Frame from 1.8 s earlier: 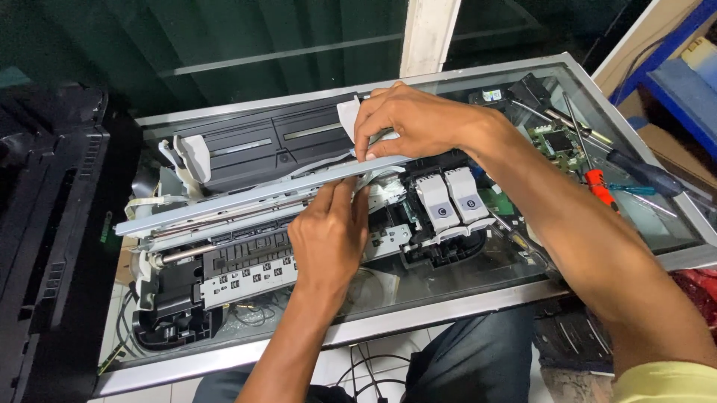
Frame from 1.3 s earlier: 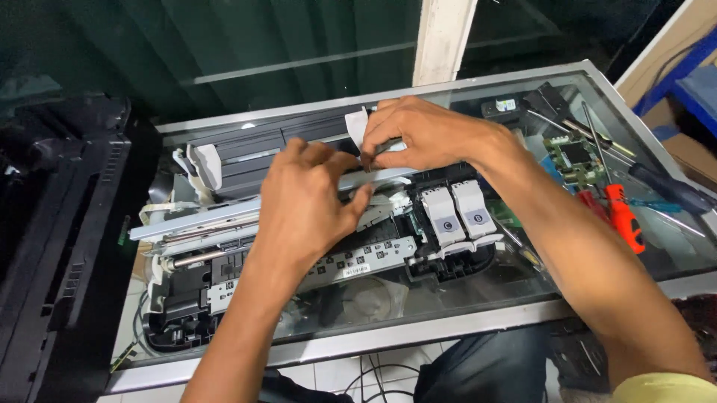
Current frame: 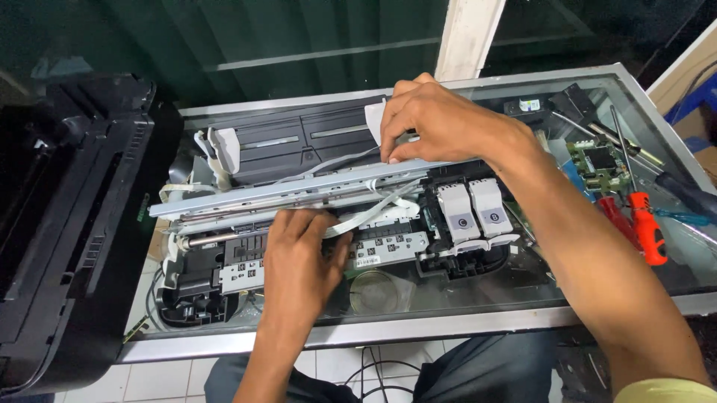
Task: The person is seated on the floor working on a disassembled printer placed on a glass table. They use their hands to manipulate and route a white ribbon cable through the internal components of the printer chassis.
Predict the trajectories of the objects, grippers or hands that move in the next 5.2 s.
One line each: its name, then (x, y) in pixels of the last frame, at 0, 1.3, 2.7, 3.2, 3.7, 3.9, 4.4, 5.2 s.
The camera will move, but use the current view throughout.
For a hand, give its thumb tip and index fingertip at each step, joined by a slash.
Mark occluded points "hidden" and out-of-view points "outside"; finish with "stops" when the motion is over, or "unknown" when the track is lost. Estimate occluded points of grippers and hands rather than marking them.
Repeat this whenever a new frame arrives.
white ribbon cable with plastic guide: (379, 206) (371, 214) (369, 210) (362, 214) (353, 216) (353, 217) (356, 213) (373, 208)
left hand: (343, 240)/(336, 229) (353, 251)/(334, 222) (324, 239)/(320, 237) (328, 240)/(320, 232) (325, 244)/(317, 244) (326, 242)/(320, 244) (335, 244)/(322, 242) (336, 245)/(329, 238)
right hand: (392, 165)/(391, 164) (400, 130)/(401, 126) (420, 131)/(388, 107) (400, 167)/(386, 181) (384, 167)/(388, 181) (377, 164)/(387, 184) (380, 179)/(392, 187) (390, 161)/(385, 165)

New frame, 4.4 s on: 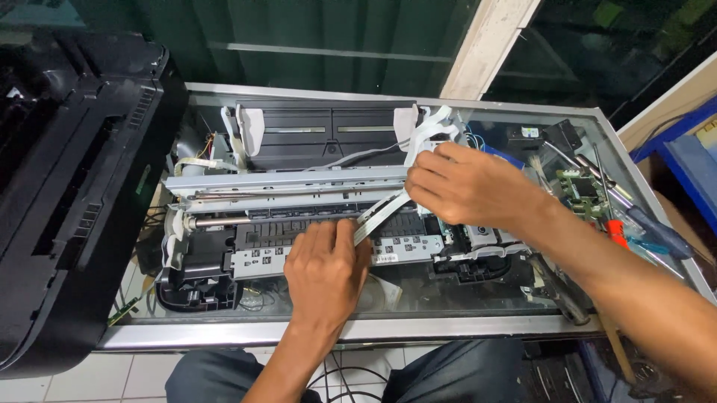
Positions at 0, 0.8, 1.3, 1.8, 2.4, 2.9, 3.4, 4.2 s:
white ribbon cable with plastic guide: (387, 208) (401, 205) (396, 196) (396, 193) (389, 191) (387, 185) (375, 188) (360, 194)
left hand: (358, 237)/(350, 233) (360, 238)/(358, 230) (350, 219)/(344, 210) (345, 211)/(350, 203) (334, 206)/(345, 200) (328, 199)/(340, 198) (340, 193)/(340, 190) (338, 200)/(346, 190)
right hand: (414, 178)/(425, 187) (420, 163)/(414, 166) (417, 162)/(425, 160) (423, 155)/(426, 151) (435, 202)/(417, 184) (432, 204)/(413, 178) (406, 201)/(393, 182) (379, 198)/(374, 191)

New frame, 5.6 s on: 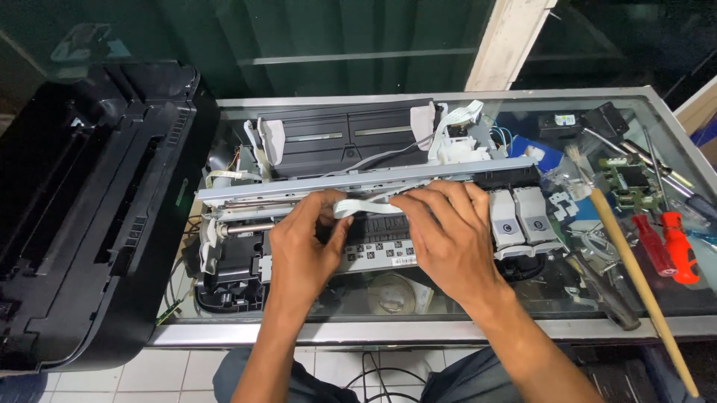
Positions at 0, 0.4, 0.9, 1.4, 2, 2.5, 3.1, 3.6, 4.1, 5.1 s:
white ribbon cable with plastic guide: (370, 206) (402, 198) (406, 200) (402, 198) (401, 199) (401, 198) (390, 202) (385, 204) (386, 206) (396, 206)
left hand: (344, 221)/(344, 198) (353, 224)/(351, 213) (358, 221)/(354, 212) (351, 215)/(345, 212) (349, 217)/(344, 210) (360, 220)/(352, 215) (351, 232)/(352, 222) (347, 238)/(360, 210) (333, 218)/(347, 198) (349, 226)/(362, 219)
right hand: (414, 208)/(393, 202) (400, 258)/(386, 260) (401, 259)/(390, 266) (401, 261)/(388, 266) (398, 264)/(386, 266) (395, 264)/(383, 264) (416, 227)/(396, 223) (406, 220)/(391, 213) (406, 221)/(390, 218) (392, 231)/(376, 227)

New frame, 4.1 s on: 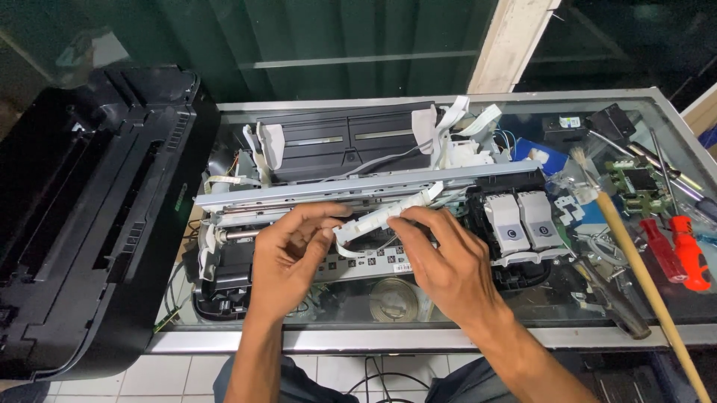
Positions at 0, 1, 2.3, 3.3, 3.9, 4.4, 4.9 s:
white ribbon cable with plastic guide: (387, 213) (397, 212) (383, 217) (349, 225) (350, 227) (345, 230) (343, 222)
left hand: (332, 225)/(346, 204) (348, 233)/(361, 227) (345, 251)/(344, 222) (328, 238)/(327, 220) (328, 244)/(328, 227) (328, 245)/(319, 218) (339, 240)/(326, 224)
right hand: (407, 227)/(391, 224) (393, 238)/(376, 234) (377, 242)/(365, 232) (353, 223)/(350, 220) (359, 221)/(360, 220) (361, 221)/(354, 222) (363, 216)/(352, 219)

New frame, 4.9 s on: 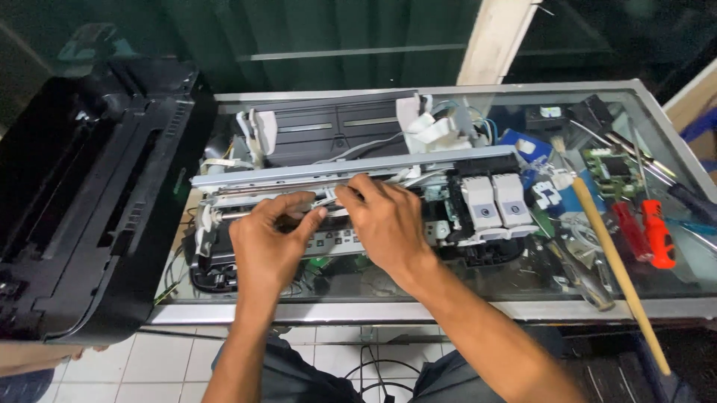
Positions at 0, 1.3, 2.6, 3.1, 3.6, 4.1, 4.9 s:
white ribbon cable with plastic guide: (329, 199) (373, 196) (400, 218) (399, 216) stops
left hand: (325, 215)/(313, 201) (319, 217)/(324, 209) (367, 265)/(366, 276) (374, 272)/(373, 276) (374, 267)/(369, 278) (369, 268)/(365, 282) (374, 268)/(370, 274)
right hand: (348, 195)/(337, 197) (412, 155)/(397, 141) (429, 140)/(423, 134) (444, 145)/(429, 143) (439, 156)/(430, 146) (409, 164)/(402, 154) (415, 166)/(410, 153)

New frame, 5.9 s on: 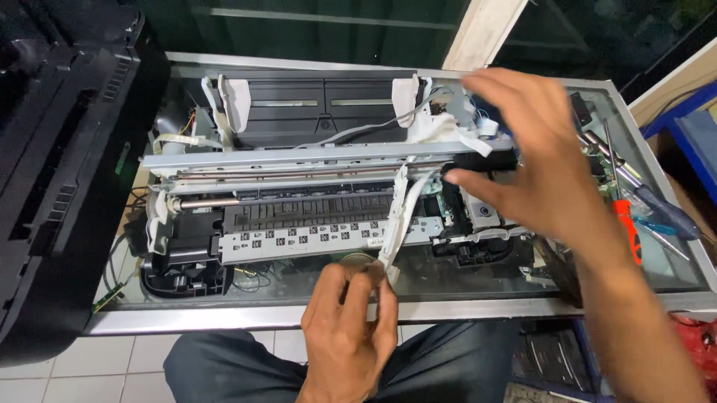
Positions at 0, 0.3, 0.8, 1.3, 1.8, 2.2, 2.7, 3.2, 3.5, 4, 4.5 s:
white ribbon cable with plastic guide: (399, 213) (397, 219) (398, 219) (404, 227) (403, 212) (387, 205) (367, 183) (370, 179) (374, 173) (365, 183) (384, 192)
left hand: (380, 278)/(376, 286) (377, 279)/(375, 287) (381, 285)/(381, 287) (393, 289)/(393, 292) (379, 270)/(379, 270) (343, 237)/(341, 241) (314, 193)/(314, 194) (330, 195)/(328, 198) (330, 181)/(329, 189) (315, 214)/(318, 199) (349, 226)/(354, 226)
right hand: (442, 177)/(463, 81) (420, 189)/(411, 186) (417, 178)/(414, 169) (403, 178)/(411, 160) (457, 145)/(453, 155) (440, 136)/(421, 132) (448, 120)/(452, 124) (452, 137)/(448, 131) (453, 140)/(444, 131) (448, 134)/(449, 127) (448, 136)/(449, 130)

